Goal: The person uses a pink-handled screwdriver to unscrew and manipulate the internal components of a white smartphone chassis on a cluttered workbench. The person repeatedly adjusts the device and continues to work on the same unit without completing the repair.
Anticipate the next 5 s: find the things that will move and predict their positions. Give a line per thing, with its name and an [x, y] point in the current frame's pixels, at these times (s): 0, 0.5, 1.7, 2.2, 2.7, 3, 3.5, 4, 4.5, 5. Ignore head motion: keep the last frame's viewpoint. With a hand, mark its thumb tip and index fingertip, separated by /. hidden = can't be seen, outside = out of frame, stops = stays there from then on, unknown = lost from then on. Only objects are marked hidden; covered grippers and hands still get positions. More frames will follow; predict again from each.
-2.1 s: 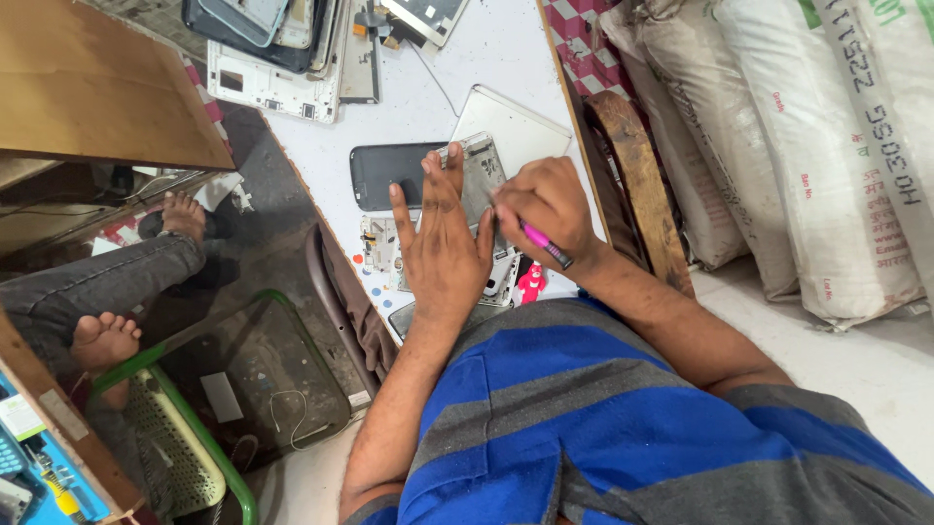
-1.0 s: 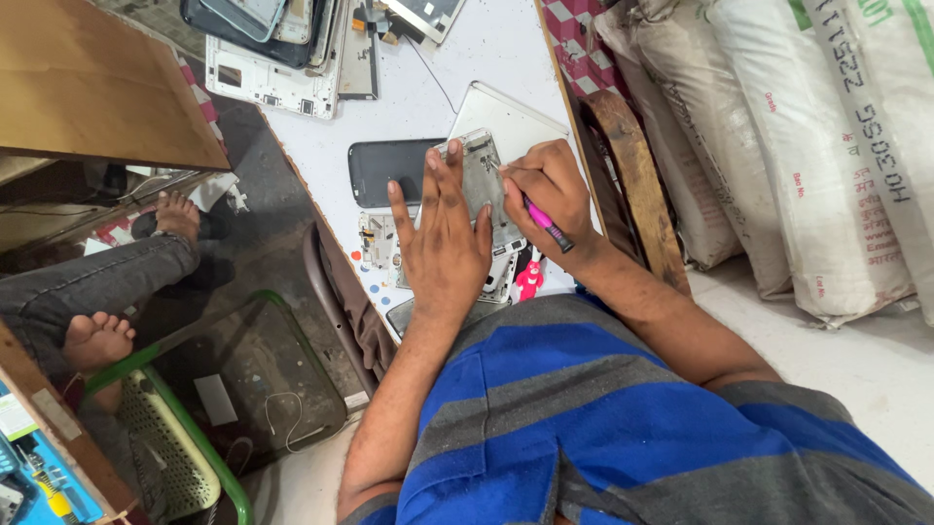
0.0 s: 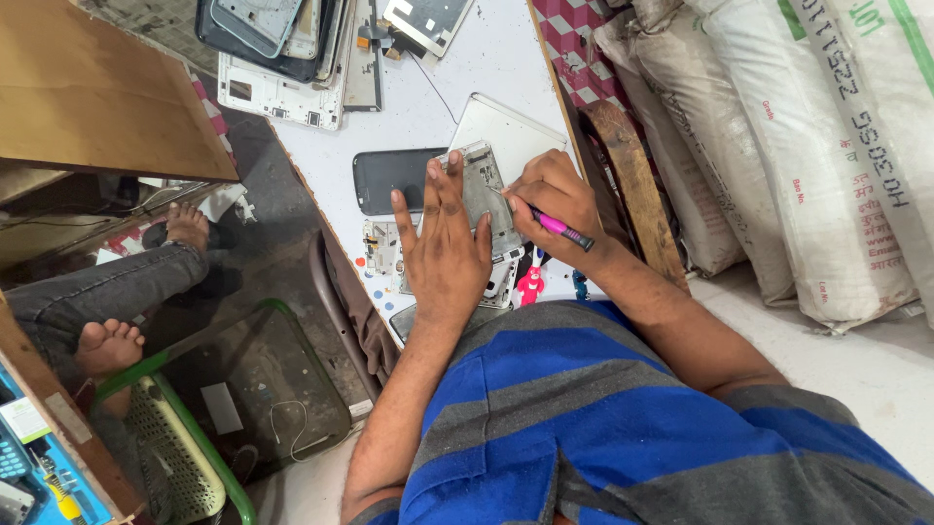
pink-handled screwdriver: [552, 225] [550, 213] [553, 223] [550, 213] [554, 219] [551, 219] [553, 208] stops
right hand: [509, 201]/[512, 199] [516, 186]/[515, 182] [515, 191]/[519, 195] [514, 179]/[518, 182] [511, 200]/[515, 199] [508, 193]/[514, 194] [513, 178]/[518, 181] stops

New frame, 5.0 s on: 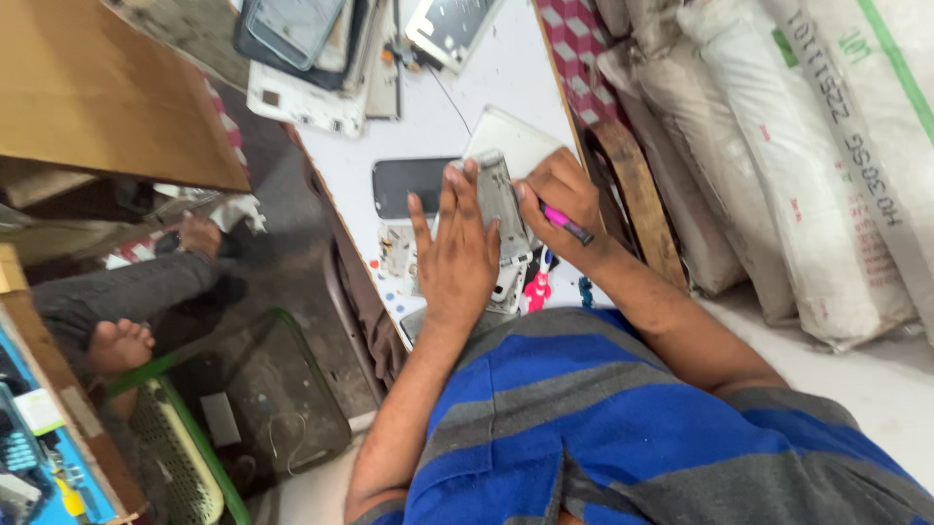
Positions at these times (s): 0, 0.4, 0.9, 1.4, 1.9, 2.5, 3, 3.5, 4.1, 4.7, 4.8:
pink-handled screwdriver: [555, 217] [552, 196] [546, 197] [557, 186] [544, 194] [561, 182] [557, 195] [552, 211] [553, 217] [548, 230] [543, 233]
left hand: [497, 226]/[458, 174] [486, 216]/[439, 166] [481, 223]/[441, 174] [483, 220]/[446, 167] [488, 225]/[464, 187] [494, 224]/[471, 186] [496, 224]/[472, 187] [492, 230]/[472, 194] [495, 228]/[471, 190] stops
right hand: [523, 187]/[522, 187] [511, 177]/[512, 173] [507, 186]/[507, 167] [514, 187]/[519, 179] [500, 191]/[504, 186] [518, 179]/[518, 171] [529, 189]/[529, 189] [514, 199]/[519, 199] [510, 196]/[512, 198] [509, 205]/[514, 201] [505, 212]/[511, 209]

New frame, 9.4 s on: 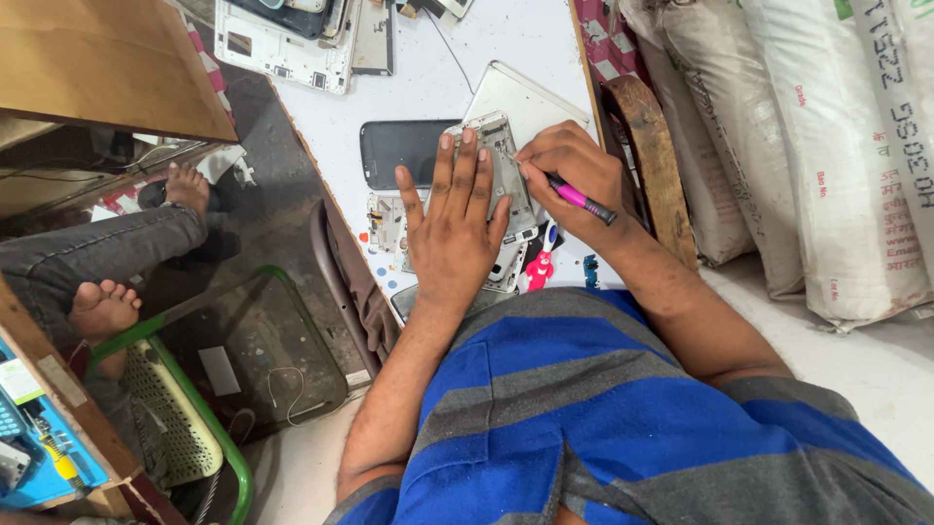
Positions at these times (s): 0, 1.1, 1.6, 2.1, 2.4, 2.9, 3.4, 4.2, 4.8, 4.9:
pink-handled screwdriver: [571, 194] [570, 195] [576, 193] [571, 194] [573, 200] [570, 211] [579, 201] [580, 136] [570, 94] [566, 96]
left hand: [508, 198]/[484, 149] [506, 201]/[483, 153] [508, 199]/[486, 152] [500, 196]/[486, 155] [498, 199]/[486, 157] [500, 200]/[492, 158] [499, 201]/[490, 155] [496, 196]/[479, 151] [491, 191]/[470, 146] [488, 198]/[467, 155]
right hand: [523, 163]/[533, 168] [520, 167]/[529, 165] [526, 166]/[538, 168] [527, 164]/[536, 166] [525, 171]/[536, 171] [518, 208]/[538, 178] [526, 214]/[543, 166] [536, 154]/[570, 90] [534, 123]/[603, 48] [535, 126]/[596, 55]

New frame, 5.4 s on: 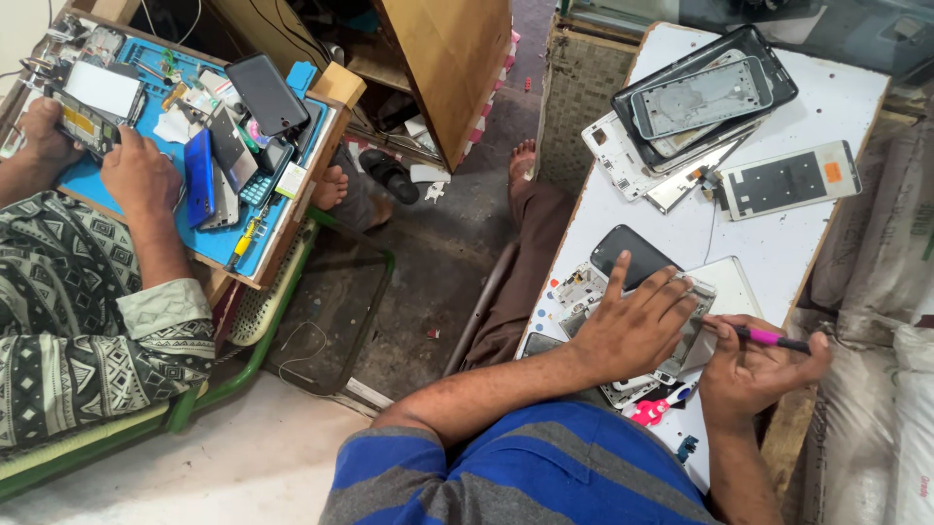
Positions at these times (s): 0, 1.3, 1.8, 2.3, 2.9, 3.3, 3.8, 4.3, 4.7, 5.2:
pink-handled screwdriver: [762, 337] [773, 335] [790, 336] [780, 351] [727, 383] [725, 390] stops
left hand: [679, 337]/[689, 298] [686, 339]/[699, 293] [692, 340]/[712, 295] [698, 349]/[713, 302] stops
right hand: [726, 325]/[805, 332] [743, 324]/[815, 330] [757, 325]/[839, 335] [748, 343]/[833, 358] [711, 353]/[731, 349] [712, 364]/[718, 347] stops

